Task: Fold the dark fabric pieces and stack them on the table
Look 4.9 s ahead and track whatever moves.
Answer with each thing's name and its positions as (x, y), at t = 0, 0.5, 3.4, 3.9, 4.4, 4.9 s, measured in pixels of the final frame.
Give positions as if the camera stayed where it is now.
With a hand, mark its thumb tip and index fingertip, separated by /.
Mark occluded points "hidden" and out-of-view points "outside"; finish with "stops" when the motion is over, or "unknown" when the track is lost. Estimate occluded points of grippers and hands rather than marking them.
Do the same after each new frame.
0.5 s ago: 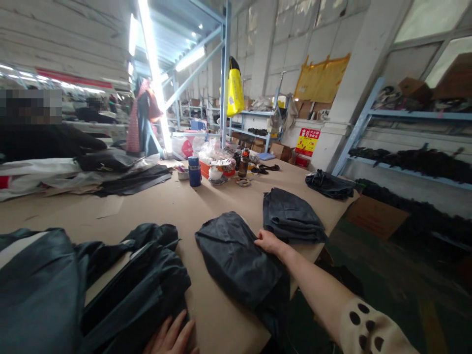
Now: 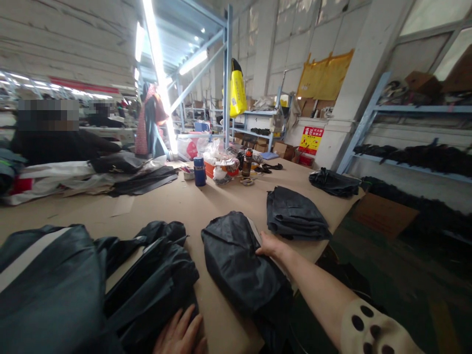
dark fabric piece with reflective strip: (242, 264) (244, 262) outside (224, 311) (295, 198) (296, 214)
dark gray fabric piece: hidden hidden (238, 235) (238, 235) (238, 235) (246, 255)
right hand: (257, 255)/(260, 238) (260, 235)/(259, 233) (208, 302)/(218, 297) (246, 250)/(251, 254) (322, 181)/(322, 181) (229, 287)/(232, 283)

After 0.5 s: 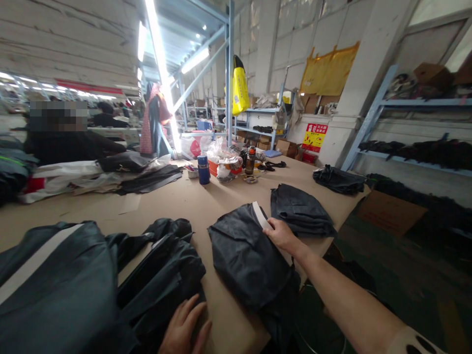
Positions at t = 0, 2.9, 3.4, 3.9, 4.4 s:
dark fabric piece with reflective strip: (249, 258) outside (232, 303) (300, 194) (301, 211)
dark gray fabric piece: hidden (244, 230) (244, 230) (244, 230) (252, 250)
right hand: (265, 231)/(264, 230) (218, 294)/(226, 289) (252, 245)/(257, 249) (327, 178)/(327, 177) (235, 281)/(238, 277)

